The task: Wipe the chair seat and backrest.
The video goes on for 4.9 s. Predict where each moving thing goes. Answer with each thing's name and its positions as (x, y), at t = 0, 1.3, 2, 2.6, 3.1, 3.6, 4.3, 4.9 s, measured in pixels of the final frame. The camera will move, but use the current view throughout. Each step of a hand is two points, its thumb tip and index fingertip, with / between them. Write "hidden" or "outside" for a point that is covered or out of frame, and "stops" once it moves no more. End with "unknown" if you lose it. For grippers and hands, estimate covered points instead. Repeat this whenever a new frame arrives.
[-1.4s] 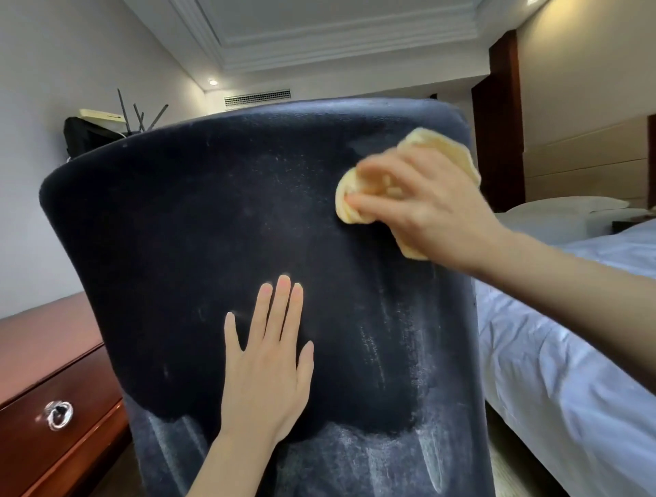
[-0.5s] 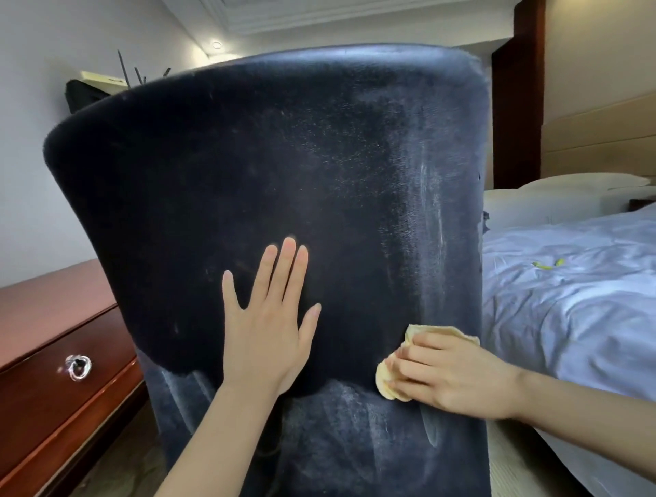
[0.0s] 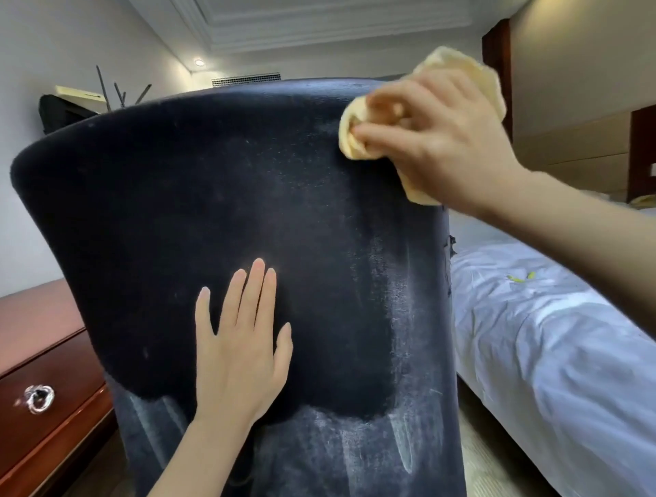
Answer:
yellow cleaning cloth: (415, 118) (445, 206) (423, 337) (416, 242) (399, 247) (412, 377) (301, 121) (416, 174)
black leather swivel chair: (261, 302) (268, 283) (259, 292) (254, 301) (253, 294) (244, 306) (247, 300) (243, 301)
left hand: (283, 319)/(261, 269) (355, 294)/(335, 240) (312, 305)/(289, 250) (314, 305)/(290, 250) (313, 303)/(291, 248) (314, 305)/(292, 251) (313, 304)/(287, 250) (295, 305)/(267, 251)
right hand: (382, 123)/(365, 131) (426, 212)/(411, 207) (407, 365)/(389, 352) (394, 233)/(379, 234) (372, 252)/(366, 248) (403, 377)/(400, 382) (278, 122)/(264, 137) (412, 165)/(398, 151)

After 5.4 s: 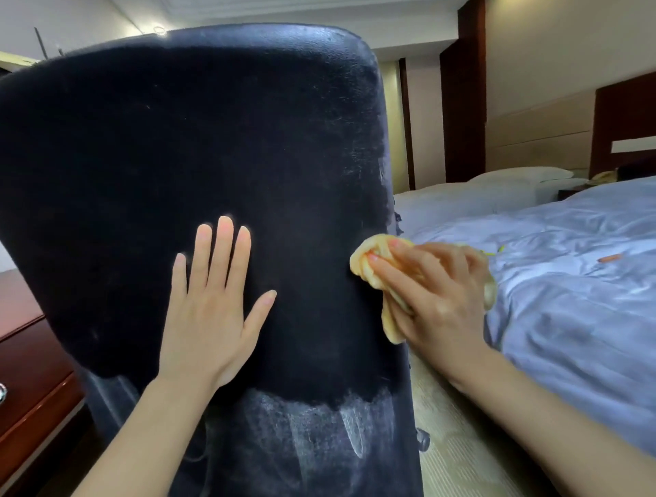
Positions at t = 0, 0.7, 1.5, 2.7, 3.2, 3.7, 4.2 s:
yellow cleaning cloth: (395, 275) (388, 283) (409, 242) (402, 394) (321, 246) (244, 278) (361, 246)
black leather swivel chair: (215, 277) (218, 277) (212, 282) (240, 261) (241, 274) (251, 268) (264, 276)
left hand: (266, 286)/(233, 229) (272, 291)/(236, 233) (277, 293)/(241, 232) (335, 360)/(318, 294) (259, 407)/(240, 346) (204, 418)/(153, 372) (163, 447)/(90, 409)
right hand: (391, 275)/(376, 257) (392, 276)/(383, 250) (400, 208)/(393, 207) (401, 391)/(381, 379) (301, 232)/(284, 223) (230, 293)/(204, 297) (356, 243)/(338, 222)

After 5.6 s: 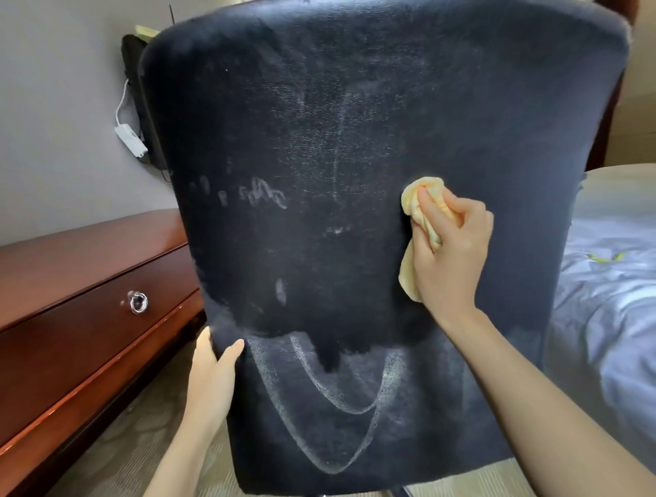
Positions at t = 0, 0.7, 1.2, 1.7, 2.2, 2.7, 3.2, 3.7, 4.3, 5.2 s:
yellow cleaning cloth: (425, 227) (323, 202) (325, 315) (336, 346) (309, 219) (349, 405) (371, 270) (354, 409) (360, 330) (359, 435)
black leather swivel chair: (374, 241) (409, 242) (412, 237) (407, 242) (405, 239) (400, 241) (408, 243) (399, 247) (403, 247) (397, 260)
left hand: (239, 341)/(221, 320) (269, 345)/(276, 354) (239, 346)/(285, 344) (232, 354)/(282, 344) (229, 357)/(281, 345) (250, 355)/(285, 346) (279, 367)/(279, 343) (287, 378)/(277, 349) (299, 379)/(278, 350) (292, 378)/(276, 354)
right hand: (422, 223)/(421, 193) (309, 210)/(299, 176) (303, 346)/(282, 340) (324, 360)/(299, 364) (273, 248)/(250, 229) (348, 421)/(305, 420) (375, 271)/(352, 257) (341, 435)/(320, 425) (368, 330)/(343, 319) (362, 425)/(348, 419)

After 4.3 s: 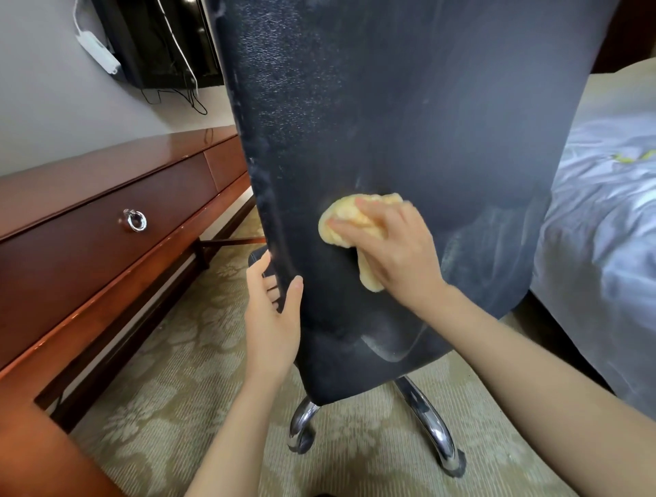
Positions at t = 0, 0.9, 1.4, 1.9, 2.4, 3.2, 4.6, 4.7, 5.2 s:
yellow cleaning cloth: (359, 227) (360, 324) (363, 161) (301, 304) (313, 353) (304, 317) (358, 354) (368, 366) (359, 254)
black leather swivel chair: (405, 133) (398, 150) (398, 147) (393, 171) (390, 174) (387, 179) (396, 191) (394, 189) (390, 178)
left hand: (299, 276)/(276, 250) (293, 276)/(275, 253) (295, 275)/(275, 252) (265, 274)/(275, 247) (243, 274)/(271, 259) (230, 301)/(282, 298) (298, 327)/(301, 261) (293, 325)/(295, 260) (284, 321)/(281, 258)
right hand: (367, 227)/(341, 217) (362, 316)/(350, 312) (389, 157)/(367, 144) (303, 318)/(290, 309) (322, 363)/(307, 362) (293, 332)/(283, 326) (346, 371)/(338, 368) (361, 390)/(348, 386) (354, 260)/(346, 263)

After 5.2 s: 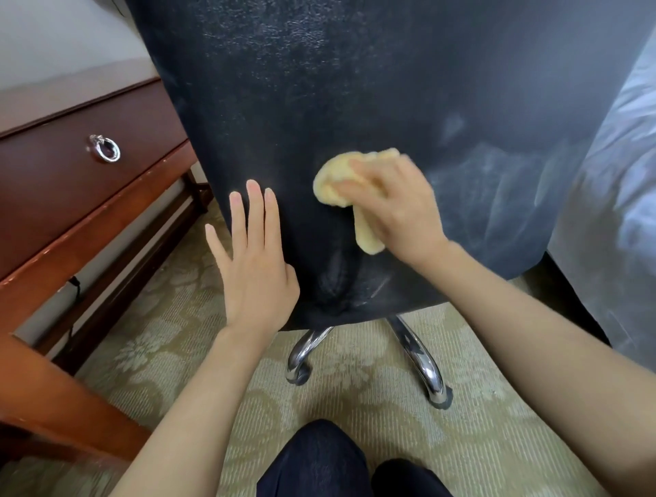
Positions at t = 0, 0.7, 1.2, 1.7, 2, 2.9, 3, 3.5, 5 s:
yellow cleaning cloth: (354, 188) (368, 291) (360, 209) (336, 191) (338, 270) (244, 213) (263, 242) (326, 304) (396, 292)
black leather swivel chair: (395, 92) (375, 95) (374, 84) (364, 99) (359, 109) (325, 128) (319, 133) (323, 138) (360, 120)
left hand: (271, 262)/(265, 192) (288, 280)/(285, 214) (279, 278)/(279, 207) (269, 285)/(271, 209) (252, 285)/(264, 219) (224, 352)/(217, 289) (225, 353)/(219, 290) (259, 321)/(246, 257) (287, 292)/(270, 232)
right hand: (348, 194)/(338, 198) (364, 311)/(351, 312) (369, 211)/(348, 221) (320, 208)/(301, 208) (331, 289)/(309, 287) (235, 238)/(222, 241) (251, 266)/(238, 265) (336, 326)/(314, 325) (393, 311)/(376, 311)

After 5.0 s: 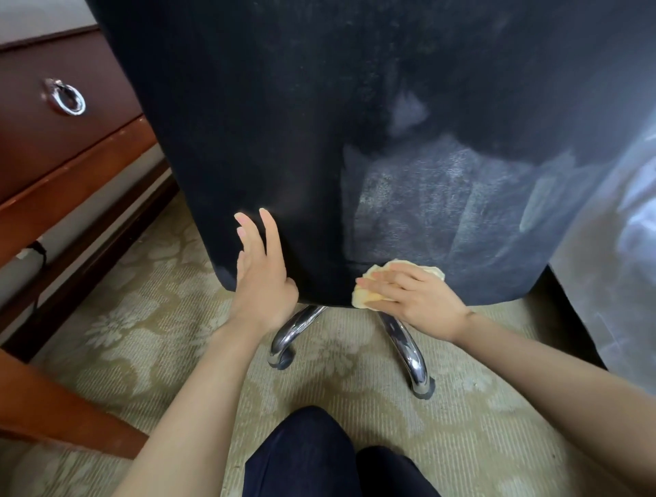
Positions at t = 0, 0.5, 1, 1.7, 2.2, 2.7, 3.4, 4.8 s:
yellow cleaning cloth: (395, 285) (368, 203) (363, 208) (378, 224) (394, 128) (406, 295) (402, 59) (406, 326)
black leather swivel chair: (374, 87) (378, 57) (367, 83) (380, 55) (371, 49) (365, 64) (363, 37) (362, 83)
left hand: (277, 279)/(262, 211) (272, 235)/(278, 147) (280, 236)/(285, 161) (284, 234)/(280, 161) (322, 247)/(324, 170) (310, 247)/(311, 175) (322, 241)/(315, 164) (418, 347)/(407, 311)
right hand: (389, 304)/(372, 303) (373, 199)/(347, 202) (351, 223)/(328, 214) (390, 220)/(362, 221) (400, 125)/(369, 120) (395, 301)/(387, 303) (411, 54)/(384, 56) (428, 306)/(405, 306)

